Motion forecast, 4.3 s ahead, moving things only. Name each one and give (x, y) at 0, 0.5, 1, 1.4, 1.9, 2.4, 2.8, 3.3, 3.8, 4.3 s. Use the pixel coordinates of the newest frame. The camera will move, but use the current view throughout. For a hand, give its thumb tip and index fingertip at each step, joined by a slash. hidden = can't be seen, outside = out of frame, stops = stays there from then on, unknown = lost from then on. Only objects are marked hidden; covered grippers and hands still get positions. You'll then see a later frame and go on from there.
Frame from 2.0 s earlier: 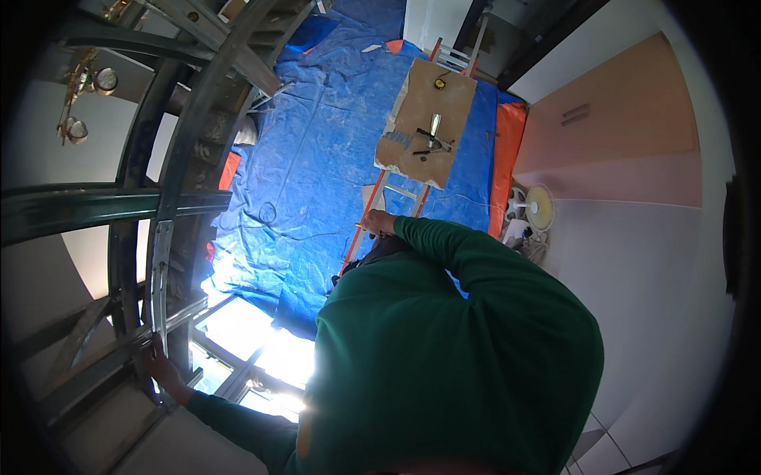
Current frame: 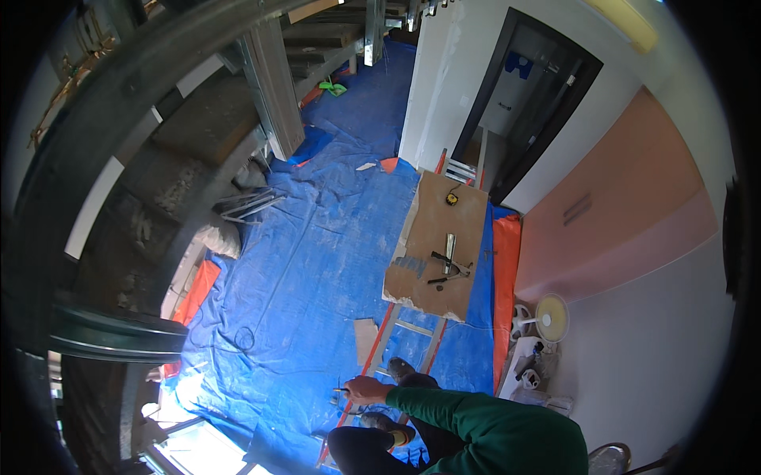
small black and yellow pen: (341, 389) (323, 377) (325, 380) (332, 386) (329, 398) (334, 394) (335, 393) (339, 385) stops
right hand: (344, 397)/(349, 393) (331, 383)/(332, 377) (334, 383)/(326, 375) (341, 389)/(336, 381) (338, 400)/(331, 394) (341, 396)/(338, 391) (343, 395)/(339, 391) (346, 388)/(344, 384) (345, 386)/(343, 380) (345, 383)/(347, 379)

